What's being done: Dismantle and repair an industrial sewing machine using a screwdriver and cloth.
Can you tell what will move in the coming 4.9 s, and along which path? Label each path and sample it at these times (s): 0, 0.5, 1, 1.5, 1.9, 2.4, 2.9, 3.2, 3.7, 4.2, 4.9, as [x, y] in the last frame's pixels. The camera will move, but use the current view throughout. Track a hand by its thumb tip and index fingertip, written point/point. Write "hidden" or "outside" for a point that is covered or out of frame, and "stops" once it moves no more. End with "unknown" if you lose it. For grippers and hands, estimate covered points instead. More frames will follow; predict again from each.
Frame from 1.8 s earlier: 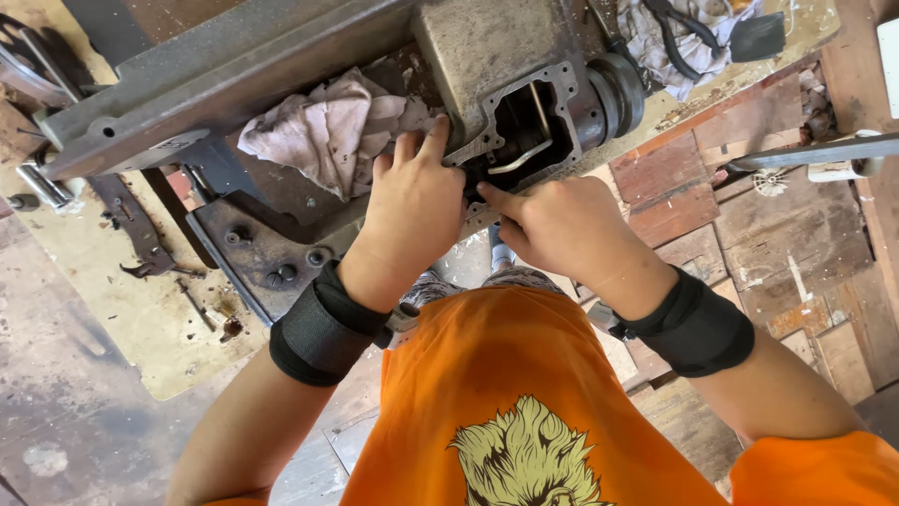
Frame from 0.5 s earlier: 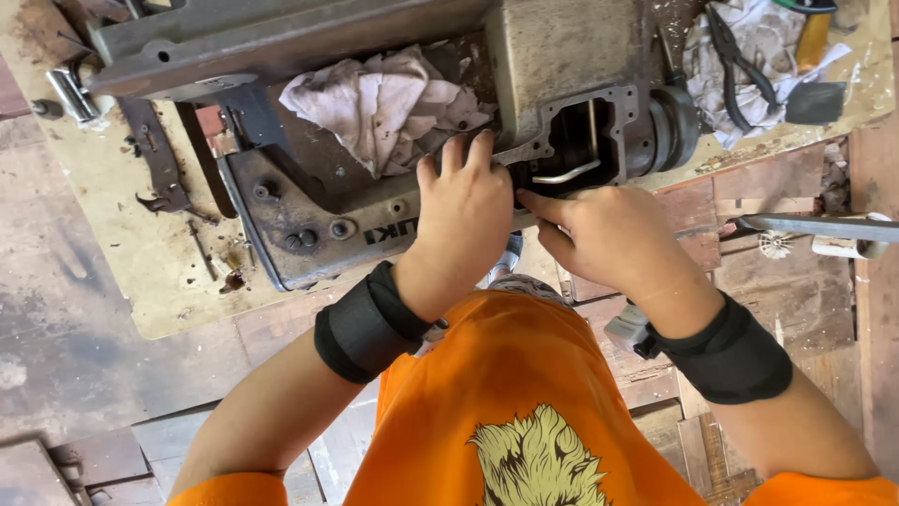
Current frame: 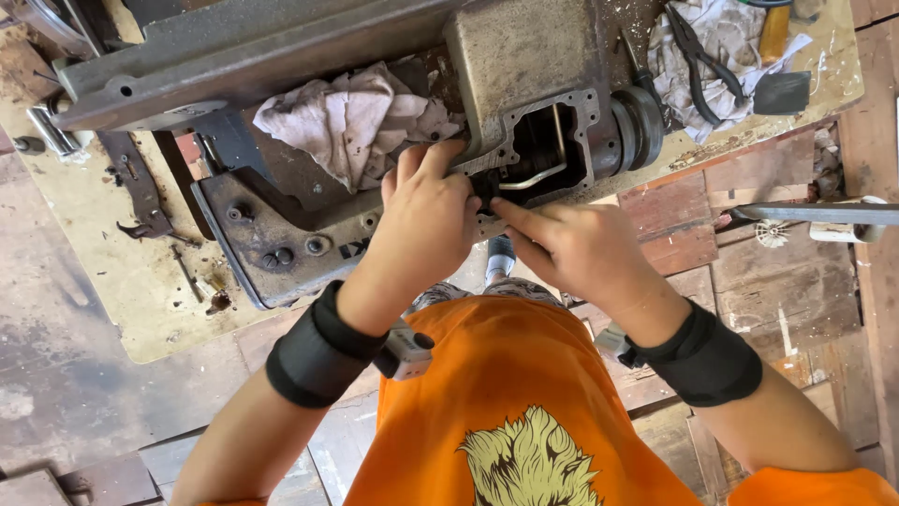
black-handled screwdriver: [645, 79] [645, 79] [645, 79] [660, 80] [689, 133] [552, 245] [538, 232] [534, 233] [525, 224] stops
left hand: [474, 207]/[465, 199] [449, 212]/[443, 211] [441, 216]/[447, 216] [456, 210]/[460, 215] [470, 209]/[458, 207] [472, 207]/[464, 200] [468, 211]/[459, 205] [469, 209]/[459, 205] [462, 210]/[460, 205] [455, 215]/[456, 207] [459, 210]/[459, 204]
right hand: [514, 233]/[497, 204] [539, 219]/[524, 186] [680, 100]/[693, 85] [667, 104]/[688, 88] [734, 142]/[719, 132] [560, 265]/[564, 238] [542, 248]/[548, 229] [538, 250]/[544, 229] [529, 238]/[537, 222] [524, 240]/[532, 225] [520, 237]/[530, 223]

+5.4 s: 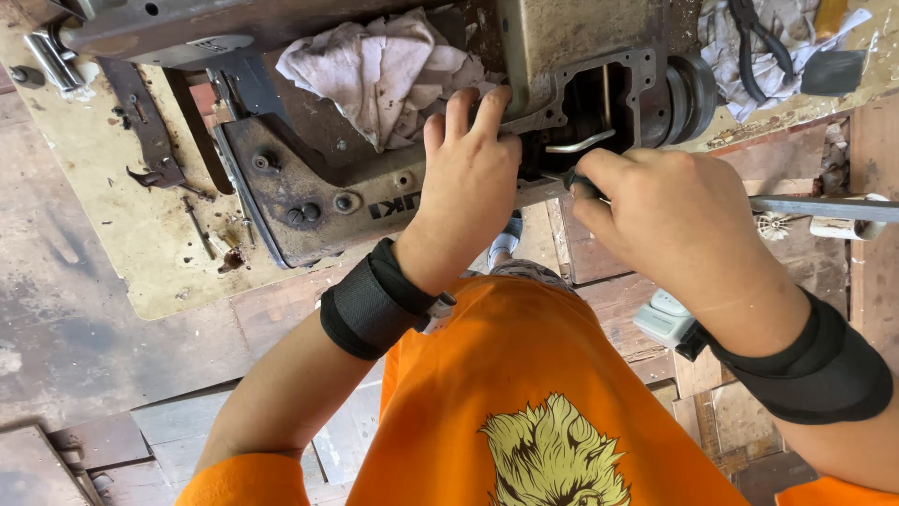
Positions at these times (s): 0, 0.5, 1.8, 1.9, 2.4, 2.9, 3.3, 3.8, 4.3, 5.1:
right hand: [580, 197]/[594, 183] [579, 195]/[594, 179] [572, 199]/[592, 178] [567, 199]/[587, 180] [576, 206]/[592, 176] [563, 206]/[598, 181] [570, 206]/[612, 180] [570, 203]/[613, 178] [563, 209]/[601, 178] [574, 198]/[611, 177]

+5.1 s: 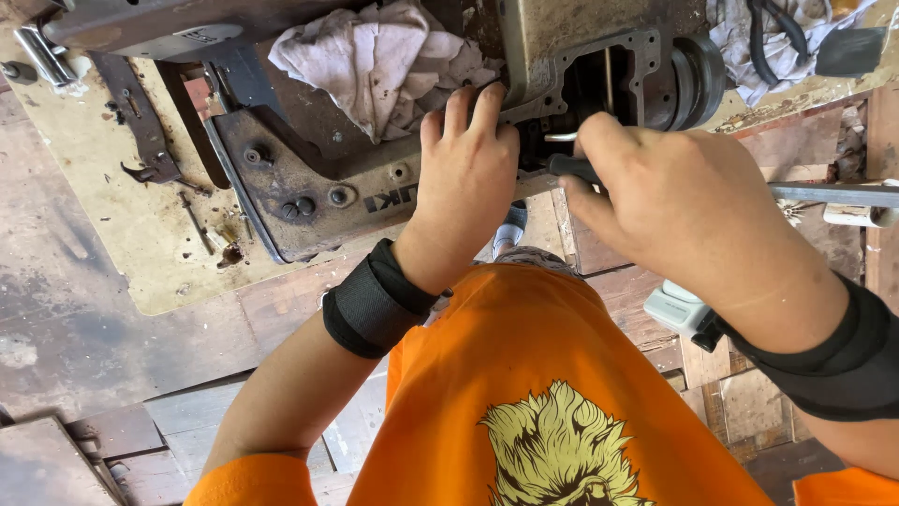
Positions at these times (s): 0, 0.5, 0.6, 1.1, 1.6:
right hand: [573, 188]/[611, 165] [570, 190]/[606, 159] [564, 192]/[602, 154] [560, 189]/[574, 148] [565, 186]/[586, 151]

